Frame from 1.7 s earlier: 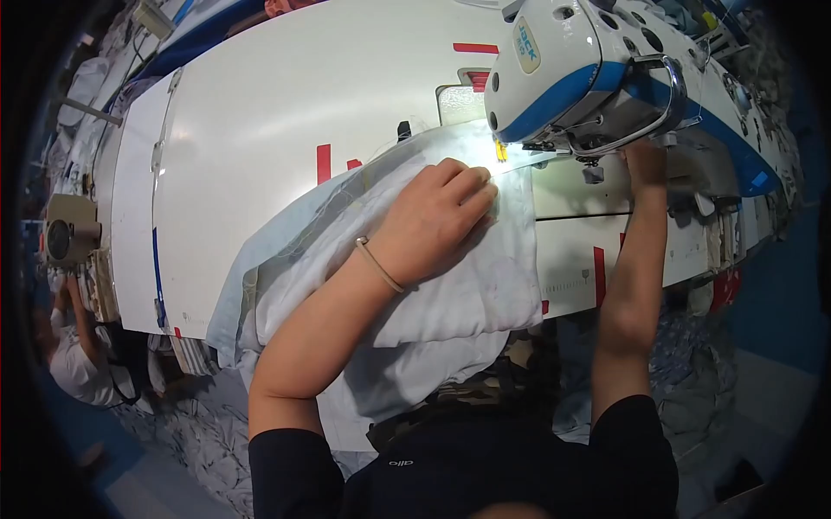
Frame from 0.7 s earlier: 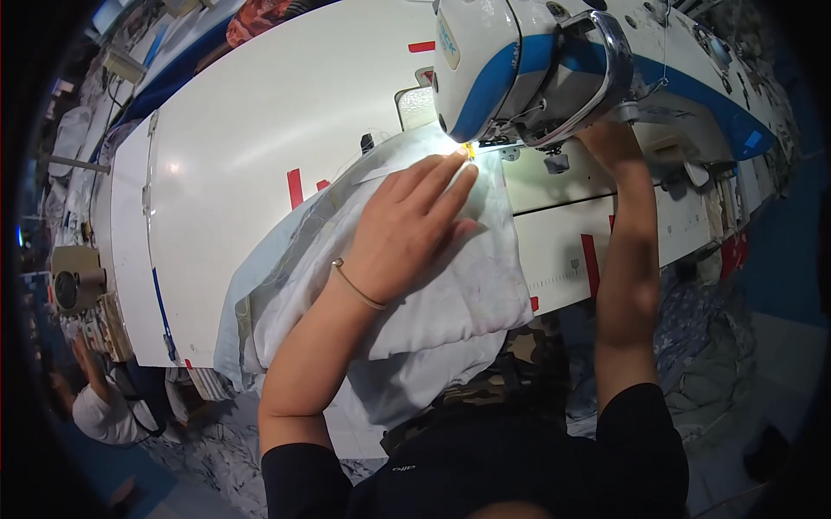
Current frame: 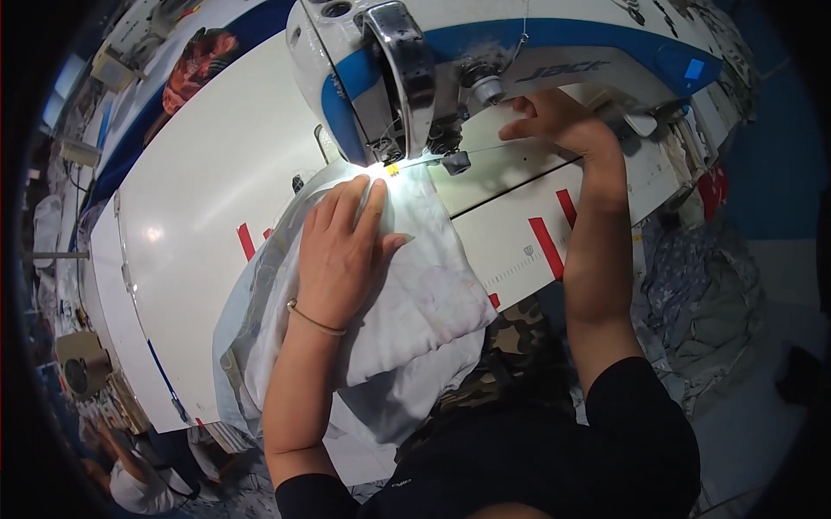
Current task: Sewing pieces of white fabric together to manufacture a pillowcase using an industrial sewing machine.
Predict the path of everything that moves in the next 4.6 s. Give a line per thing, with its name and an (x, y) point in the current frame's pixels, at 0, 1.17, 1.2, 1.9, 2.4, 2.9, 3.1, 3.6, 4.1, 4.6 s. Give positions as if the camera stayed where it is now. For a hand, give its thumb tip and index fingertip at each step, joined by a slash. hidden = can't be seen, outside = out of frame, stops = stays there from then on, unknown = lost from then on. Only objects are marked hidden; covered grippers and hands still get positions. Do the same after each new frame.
white and pale blue pillowcase fabric: (370, 296) (370, 295) (370, 297) (360, 298) (358, 297) (355, 321) (364, 325) (353, 361) (363, 366) (382, 380)
left hand: (399, 239)/(384, 181) (402, 249)/(394, 188) (405, 250)/(396, 189) (413, 247)/(400, 186) (412, 248)/(399, 185) (386, 246)/(384, 205) (344, 348)/(317, 316) (265, 330)/(245, 301) (248, 332)/(241, 323) (274, 354)/(276, 344)
right hand: (504, 131)/(499, 102) (500, 117)/(497, 93) (501, 116)/(501, 93) (497, 110)/(515, 94) (462, 142)/(453, 119) (474, 129)/(468, 106) (537, 295)/(532, 278) (458, 411)/(448, 402) (481, 427)/(473, 416) (496, 421)/(495, 421)

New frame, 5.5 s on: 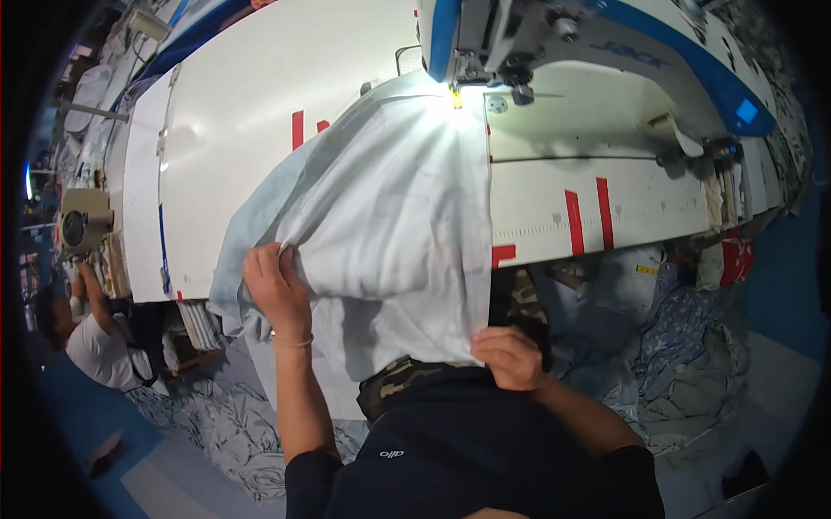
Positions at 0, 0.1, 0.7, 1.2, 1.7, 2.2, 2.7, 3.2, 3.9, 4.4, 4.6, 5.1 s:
white and pale blue pillowcase fabric: (377, 240) (377, 228) (367, 178) (353, 161) (335, 168) (294, 267) (341, 207) (339, 253) (347, 260) (343, 238) (339, 238) (346, 250)
left hand: (286, 249)/(278, 245) (280, 231)/(276, 233) (290, 135)/(283, 131) (290, 82)/(282, 80) (288, 109)/(268, 100) (199, 198)/(197, 193) (192, 171)/(191, 156) (239, 231)/(234, 227) (205, 223)/(201, 223) (218, 218)/(214, 217) stops
right hand: (486, 351)/(475, 351) (486, 351)/(477, 351) (503, 284)/(492, 281) (498, 200)/(487, 196) (493, 220)/(473, 206) (398, 386)/(370, 307) (523, 369)/(519, 352) (437, 336)/(428, 322) (455, 378)/(445, 347) (452, 292)/(459, 250) (427, 308)/(416, 283) (469, 364)/(457, 349)

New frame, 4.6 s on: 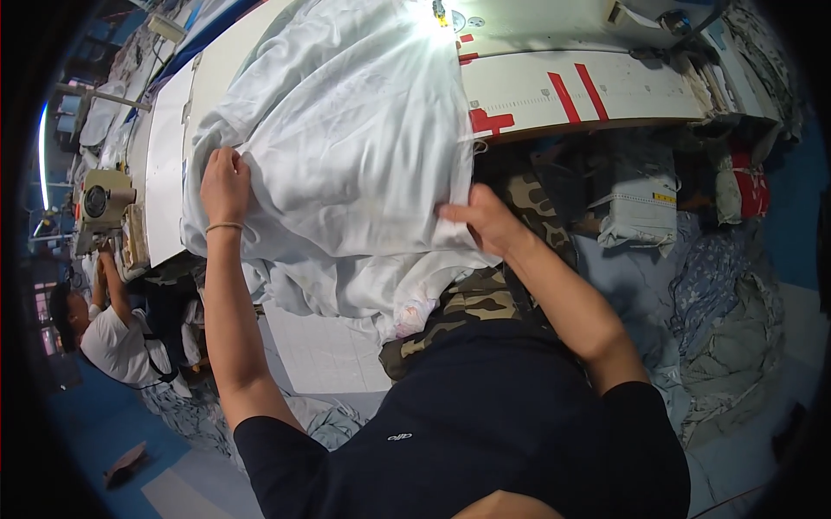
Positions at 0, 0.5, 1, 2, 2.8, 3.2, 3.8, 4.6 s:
white and pale blue pillowcase fabric: (351, 162) (357, 165) (365, 166) (359, 123) (356, 85) (353, 81) (346, 138) (343, 159)
left hand: (237, 160)/(234, 158) (239, 161)/(236, 163) (443, 238)/(490, 210) (293, 167)/(287, 165) (301, 71)/(294, 66) (302, 48)/(295, 46) (279, 199)/(260, 195) (214, 117)/(211, 104)
right hand: (439, 209)/(426, 192) (489, 261)/(475, 250) (501, 290)/(495, 286) (518, 253)/(505, 250) (502, 148)/(489, 145) (499, 101)/(476, 94) (499, 211)/(505, 170) (526, 240)/(522, 221)

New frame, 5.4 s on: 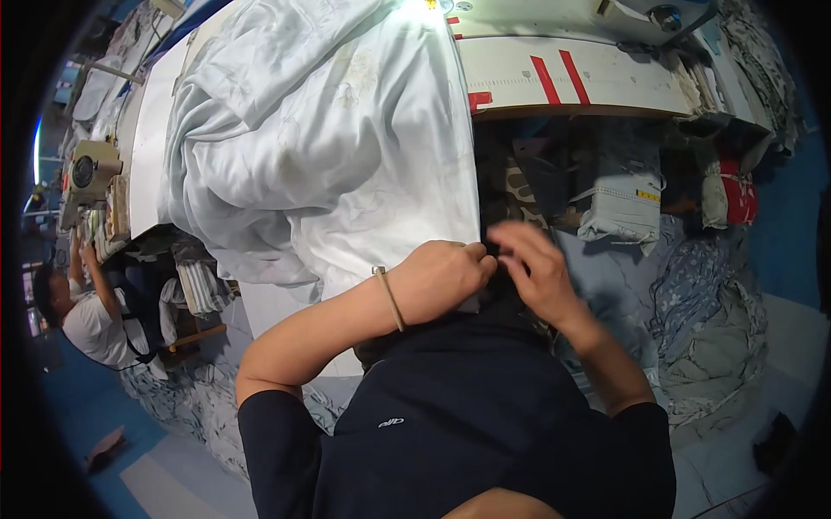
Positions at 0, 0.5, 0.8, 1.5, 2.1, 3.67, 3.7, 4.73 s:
white and pale blue pillowcase fabric: (331, 156) (331, 106) (341, 82) (329, 62) (330, 55) (317, 115) (329, 112) (321, 151)
left hand: (469, 278)/(477, 269) (279, 144)/(276, 141) (288, 95)/(283, 93) (302, 36)/(297, 33) (297, 13)/(294, 10) (245, 71)/(239, 58) (265, 68)/(263, 56) (435, 285)/(431, 260)
right hand: (503, 262)/(494, 245) (485, 244)/(474, 241) (485, 224)/(475, 223) (478, 124)/(464, 121) (468, 64)/(451, 60) (467, 161)/(466, 145) (459, 151)/(458, 135) (469, 280)/(470, 286)

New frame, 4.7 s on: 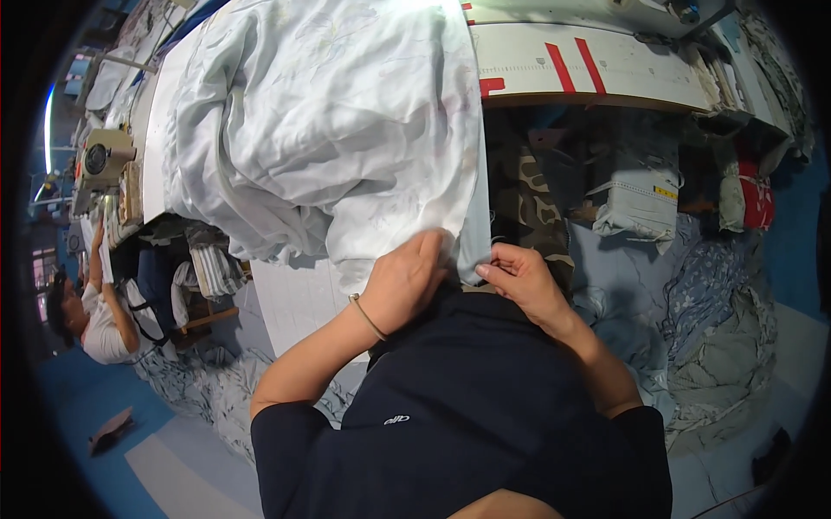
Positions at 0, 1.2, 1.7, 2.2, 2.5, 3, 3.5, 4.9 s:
white and pale blue pillowcase fabric: (331, 136) (288, 156) (295, 161) (301, 167) (306, 170) (337, 131) (312, 107) (334, 152)
left hand: (444, 273)/(440, 248) (138, 199)/(140, 189) unknown

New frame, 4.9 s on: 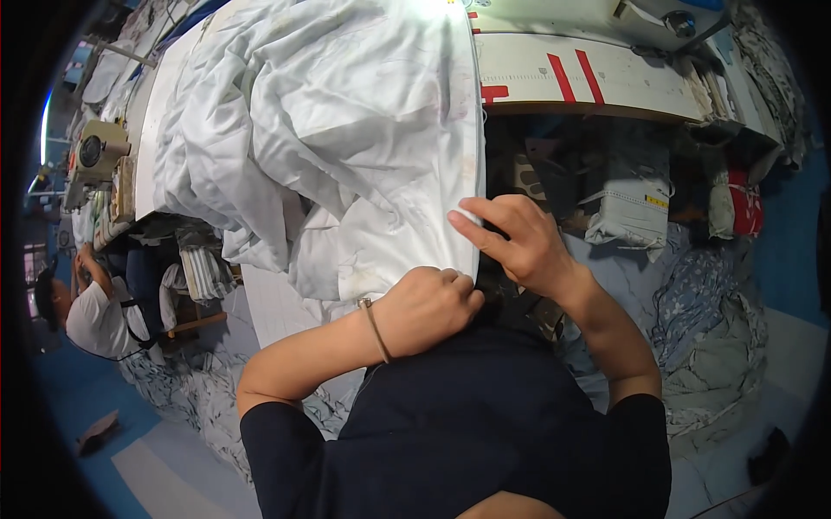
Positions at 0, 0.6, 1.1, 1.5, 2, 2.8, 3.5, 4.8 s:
white and pale blue pillowcase fabric: (338, 149) (339, 98) (347, 69) (342, 55) (346, 46) (315, 98) (303, 121) (340, 128)
left hand: (455, 311)/(460, 301) (297, 133)/(288, 122) (298, 78)/(295, 74) (310, 49)/(310, 41) (312, 20)/(311, 15) (295, 49)/(280, 45) (200, 13)/(184, 15) (462, 280)/(462, 262)
right hand: (492, 234)/(473, 221) (497, 236)/(490, 235) (484, 211)/(481, 211) (498, 158)/(487, 152) (495, 93)/(476, 85) (467, 112)/(450, 92) (497, 308)/(466, 265) (487, 267)/(473, 275)

